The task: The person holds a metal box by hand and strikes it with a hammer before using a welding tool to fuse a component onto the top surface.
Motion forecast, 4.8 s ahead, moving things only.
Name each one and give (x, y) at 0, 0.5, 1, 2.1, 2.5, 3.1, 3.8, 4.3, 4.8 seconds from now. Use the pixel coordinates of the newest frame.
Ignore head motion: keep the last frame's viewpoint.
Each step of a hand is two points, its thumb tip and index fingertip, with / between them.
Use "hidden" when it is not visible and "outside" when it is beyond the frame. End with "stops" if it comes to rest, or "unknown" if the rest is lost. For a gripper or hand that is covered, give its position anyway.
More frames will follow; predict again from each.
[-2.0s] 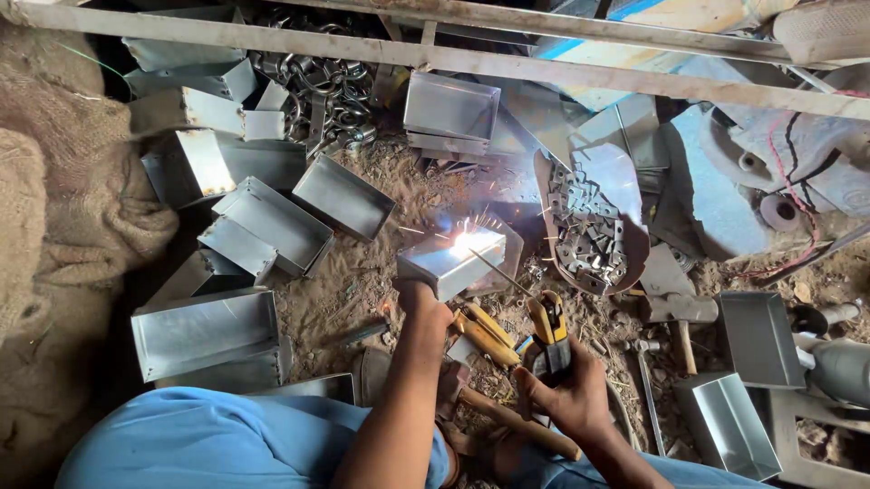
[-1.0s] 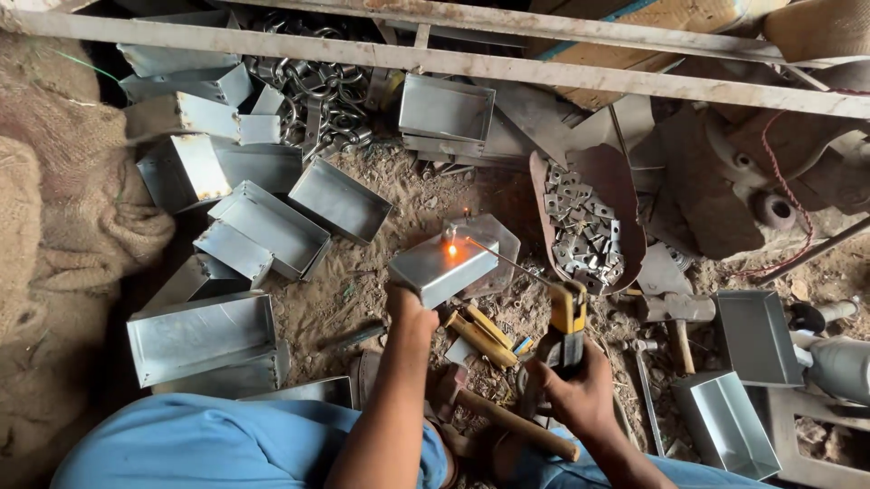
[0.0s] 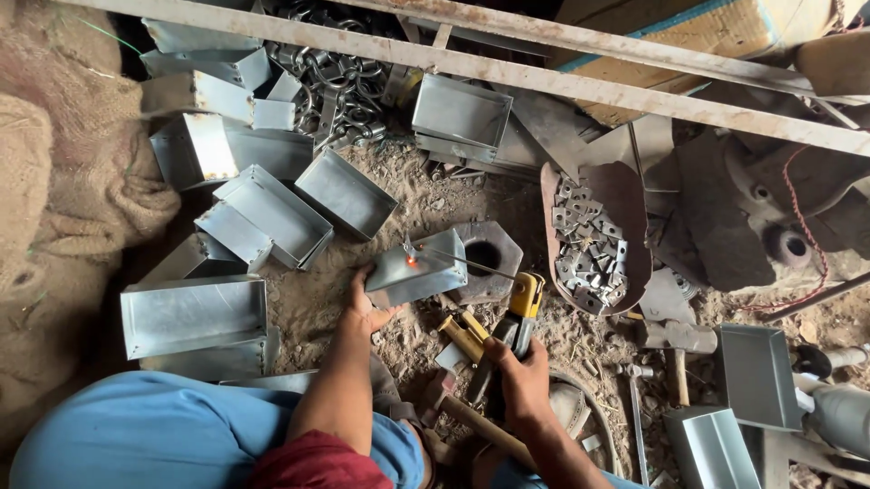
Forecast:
sheet metal box with welded loop: (417, 269) (416, 270) (418, 270) (419, 270) (418, 269) (418, 271) (418, 271) (470, 264) (495, 241)
yellow and black welding electrode holder: (519, 316) (515, 318) (508, 321) (511, 318) (514, 317) (511, 317) (563, 309) (680, 347) (633, 333)
left hand: (368, 264)/(393, 268) (370, 263)/(395, 268) (370, 266)/(395, 266) (371, 265)/(392, 266) (371, 266)/(398, 267) (369, 268)/(389, 268) (370, 270)/(396, 271) (425, 244)/(431, 242) (463, 248)/(439, 230)
right hand: (490, 343)/(500, 349) (482, 345)/(488, 349) (481, 345)/(489, 347) (487, 345)/(490, 349) (488, 345)/(496, 343) (487, 344)/(491, 347) (529, 332)/(542, 334) (624, 367)/(638, 360) (589, 359)/(603, 357)

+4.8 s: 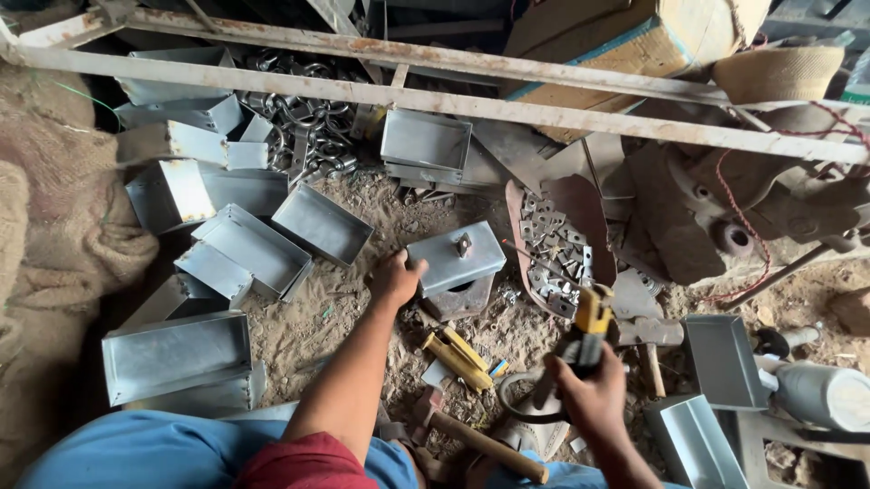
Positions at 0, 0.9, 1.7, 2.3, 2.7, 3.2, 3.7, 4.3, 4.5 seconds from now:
yellow and black welding electrode holder: (589, 330) (546, 332) (539, 330) (540, 330) (541, 332) (571, 330) (575, 325) (590, 329) (556, 330)
left hand: (429, 268)/(406, 253) (439, 292)/(408, 277) (527, 337)/(535, 345) (525, 341)/(536, 342) (529, 344)/(536, 346) (528, 338)/(537, 351) (535, 360)/(536, 375) stops
right hand: (552, 360)/(565, 357) (512, 364)/(529, 350) (514, 364)/(528, 344) (511, 363)/(528, 346) (515, 365)/(529, 345) (550, 346)/(545, 351) (549, 342)/(548, 343) (562, 343)/(560, 350) (530, 359)/(542, 351)

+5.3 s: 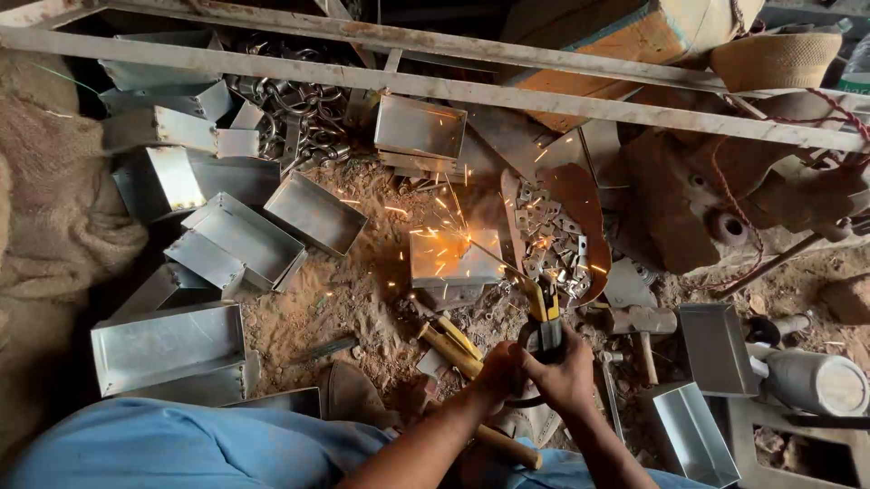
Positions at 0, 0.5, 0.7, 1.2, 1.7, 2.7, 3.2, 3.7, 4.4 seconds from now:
yellow and black welding electrode holder: (545, 316) (542, 317) (543, 317) (563, 320) (687, 298) (710, 294) (701, 296) (698, 298) (669, 295)
left hand: (531, 348)/(533, 366) (536, 356)/(537, 361) (533, 360)/(537, 363) (533, 346)/(535, 367) (528, 337)/(528, 343) (533, 264)/(532, 269) (561, 245)/(563, 242) (544, 263)/(546, 263) (471, 284)/(464, 289)
right hand: (515, 349)/(531, 335) (518, 354)/(529, 340) (520, 353)/(531, 340) (535, 349)/(549, 330) (631, 329)/(650, 327) (660, 318)/(674, 323) (651, 320)/(666, 324) (649, 321)/(663, 325) (619, 331)/(640, 305)

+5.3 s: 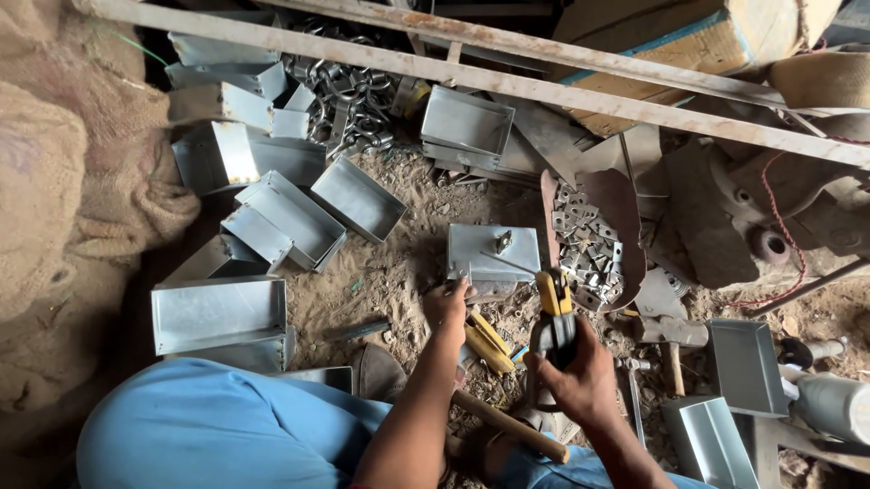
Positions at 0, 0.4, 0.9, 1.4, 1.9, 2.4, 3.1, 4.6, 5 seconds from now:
yellow and black welding electrode holder: (557, 312) (533, 286) (537, 292) (532, 293) (527, 292) (527, 294) (564, 304) (563, 318) (559, 322)
left hand: (464, 281)/(467, 285) (465, 282)/(466, 286) (464, 280)/(466, 285) (464, 279)/(468, 287) (459, 285)/(458, 284) (450, 286)/(432, 269) (465, 337)/(439, 339) (466, 284)/(467, 295) (519, 334)/(513, 374)
right hand: (530, 356)/(550, 326) (513, 329)/(532, 301) (510, 333)/(532, 307) (509, 334)/(528, 300) (504, 335)/(525, 312) (509, 337)/(522, 308) (532, 342)/(548, 309) (532, 354)/(552, 333) (531, 355)/(547, 339)

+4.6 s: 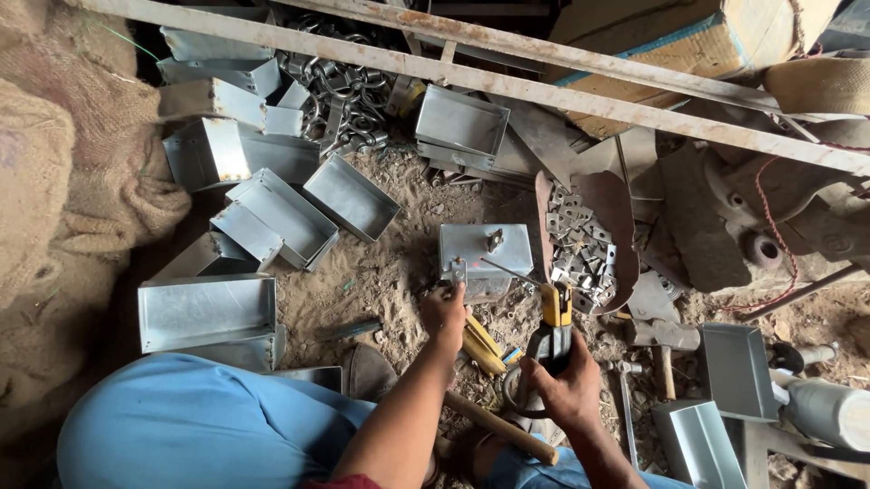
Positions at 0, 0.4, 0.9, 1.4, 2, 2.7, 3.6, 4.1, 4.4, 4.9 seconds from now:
yellow and black welding electrode holder: (555, 323) (551, 327) (553, 329) (552, 326) (551, 327) (550, 325) (548, 322) (476, 340) (460, 332) (466, 329)
left hand: (459, 285)/(460, 297) (510, 338)/(504, 378) (531, 356)/(519, 377) (528, 353)/(523, 379) (529, 355)/(522, 377) (523, 350)/(518, 369) (522, 355)/(521, 361) (472, 372)/(494, 369) (455, 369)/(486, 367) (459, 365)/(490, 370)
right hand: (523, 359)/(544, 338) (522, 360)/(538, 344) (529, 360)/(542, 344) (528, 359)/(538, 345) (529, 361)/(538, 343) (525, 357)/(539, 340) (524, 357)/(539, 333) (473, 372)/(493, 332) (457, 366)/(477, 334) (460, 361)/(481, 335)

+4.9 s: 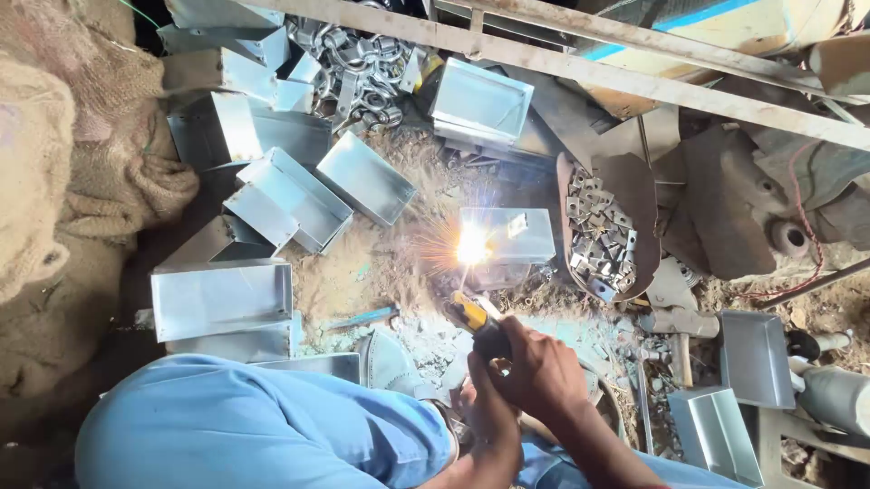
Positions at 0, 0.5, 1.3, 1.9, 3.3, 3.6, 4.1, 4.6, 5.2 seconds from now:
yellow and black welding electrode holder: (481, 323) (484, 322) (483, 324) (482, 319) (659, 328) (690, 320) (673, 326) (667, 332) (651, 334)
small flat metal tab with hole: hidden hidden hidden hidden hidden hidden (521, 194) (528, 210) (532, 211)
left hand: (471, 359)/(502, 364) (474, 355)/(506, 358) (472, 356)/(499, 354) (473, 354)/(505, 360) (559, 413)/(557, 414) (525, 291)/(522, 284) (529, 192)/(527, 187) (532, 206)/(533, 203) (524, 207)/(536, 197)
right hand: (478, 358)/(498, 331) (483, 353)/(502, 335) (478, 354)/(500, 321) (481, 350)/(500, 325) (614, 358)/(632, 344) (641, 343)/(660, 334) (623, 346)/(644, 343) (618, 353)/(639, 344) (607, 355)/(626, 351)

